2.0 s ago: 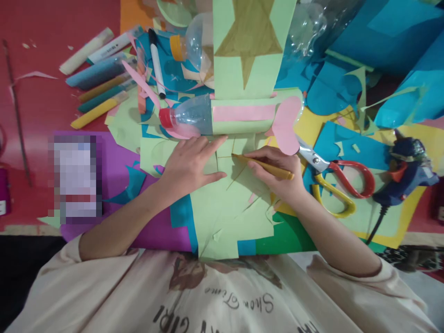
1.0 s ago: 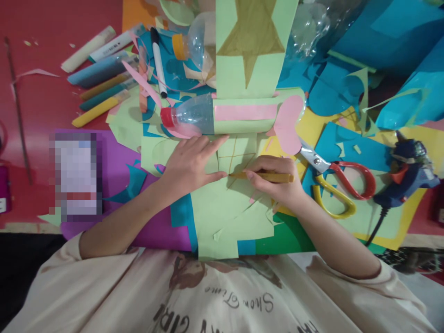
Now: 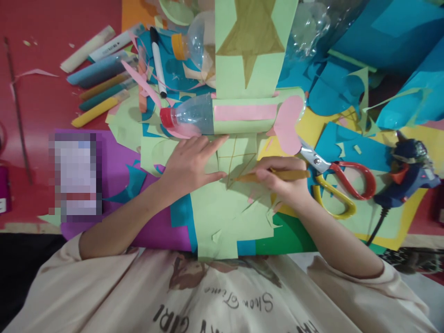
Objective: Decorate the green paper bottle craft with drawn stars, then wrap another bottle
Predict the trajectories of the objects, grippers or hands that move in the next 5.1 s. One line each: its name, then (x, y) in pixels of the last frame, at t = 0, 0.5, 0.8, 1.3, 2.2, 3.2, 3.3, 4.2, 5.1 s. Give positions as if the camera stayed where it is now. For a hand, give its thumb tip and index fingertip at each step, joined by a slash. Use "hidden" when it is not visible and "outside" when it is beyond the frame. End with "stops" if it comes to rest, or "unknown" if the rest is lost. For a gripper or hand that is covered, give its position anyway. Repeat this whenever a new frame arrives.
gold marker pen: (279, 175) (270, 155) (268, 155) (271, 162) (287, 176) (295, 174) (277, 175) (250, 175) (274, 185)
right hand: (245, 176)/(250, 188) (255, 154)/(251, 146) (253, 154)/(249, 146) (256, 160)/(251, 156) (271, 175)/(275, 184) (269, 166)/(266, 174) (255, 169)/(255, 170) (234, 175)/(231, 171) (255, 183)/(258, 188)

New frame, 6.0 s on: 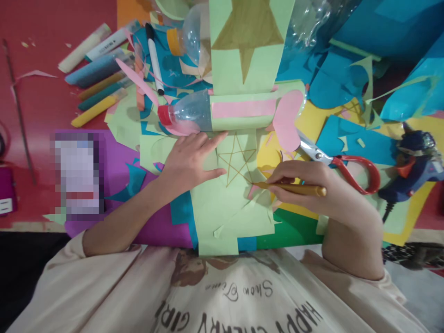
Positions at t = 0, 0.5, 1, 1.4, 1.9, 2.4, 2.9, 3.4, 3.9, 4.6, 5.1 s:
gold marker pen: (292, 188) (295, 186) (288, 174) (267, 175) (264, 175) (265, 180) (267, 183) (265, 172) (266, 173) (265, 181) (269, 179)
right hand: (272, 187)/(277, 196) (275, 185)/(276, 192) (258, 172)/(254, 169) (242, 173)/(243, 173) (241, 172)/(241, 173) (239, 179)/(243, 183) (240, 181)/(249, 187) (240, 169)/(237, 165) (240, 171)/(241, 171) (242, 177)/(247, 183) (239, 177)/(245, 181)

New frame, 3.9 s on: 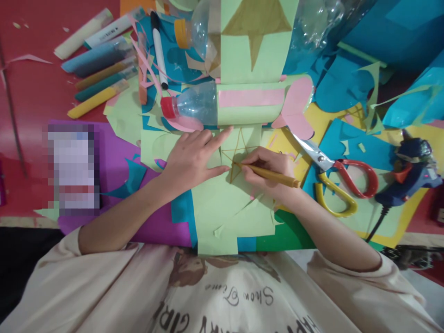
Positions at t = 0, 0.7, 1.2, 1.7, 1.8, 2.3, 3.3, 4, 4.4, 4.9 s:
gold marker pen: (269, 174) (268, 181) (272, 180) (269, 186) (268, 186) (275, 175) (271, 182) (272, 176) (272, 180) (274, 175)
right hand: (242, 170)/(244, 171) (245, 177)/(249, 184) (242, 177)/(247, 181) (243, 182)/(249, 188) (243, 184)/(250, 189) (245, 170)/(251, 173) (243, 180)/(252, 186) (244, 171)/(249, 175) (245, 178)/(252, 185) (245, 169)/(249, 173)

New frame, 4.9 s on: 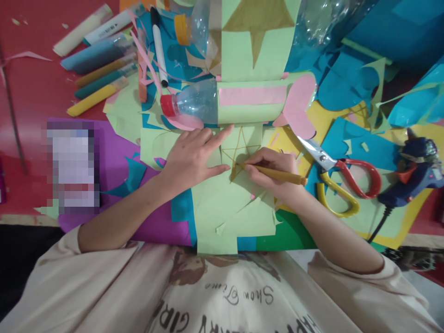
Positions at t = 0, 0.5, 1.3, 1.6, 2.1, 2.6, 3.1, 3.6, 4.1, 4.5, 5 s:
right hand: (245, 168)/(249, 172) (246, 176)/(253, 183) (246, 176)/(254, 182) (249, 170)/(255, 176) (248, 171)/(253, 178) (249, 167)/(253, 173) (251, 168)/(256, 175) stops

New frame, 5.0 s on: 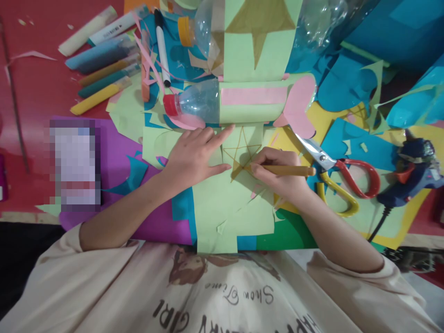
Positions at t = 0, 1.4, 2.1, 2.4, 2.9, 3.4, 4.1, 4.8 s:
gold marker pen: (280, 169) (276, 151) (277, 150) (276, 151) (277, 150) (281, 147) (276, 147) (277, 150)
left hand: (226, 164)/(230, 127) (221, 153)/(229, 121) stops
right hand: (254, 167)/(260, 174) (241, 150)/(256, 161) (243, 152)/(258, 161) (244, 151)/(258, 161) (244, 149)/(259, 159) (248, 149)/(264, 158) (248, 157)/(262, 163) (247, 157)/(262, 163)

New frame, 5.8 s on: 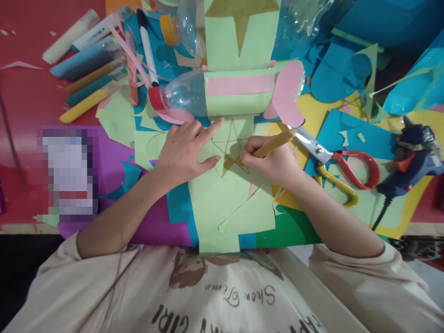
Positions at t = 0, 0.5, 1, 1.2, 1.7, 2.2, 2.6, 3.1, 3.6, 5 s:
gold marker pen: (271, 146) (296, 142) (283, 160) (281, 160) (284, 162) (285, 161) (283, 157) (284, 158) (289, 153) (286, 154)
right hand: (243, 157)/(257, 162) (258, 136)/(259, 156) (253, 157)/(258, 159) (253, 157)/(255, 162) (253, 160)/(261, 166) (258, 166)/(267, 172) (253, 154)/(258, 162) (256, 160)/(265, 165) (256, 156)/(265, 163) (258, 152)/(263, 158)

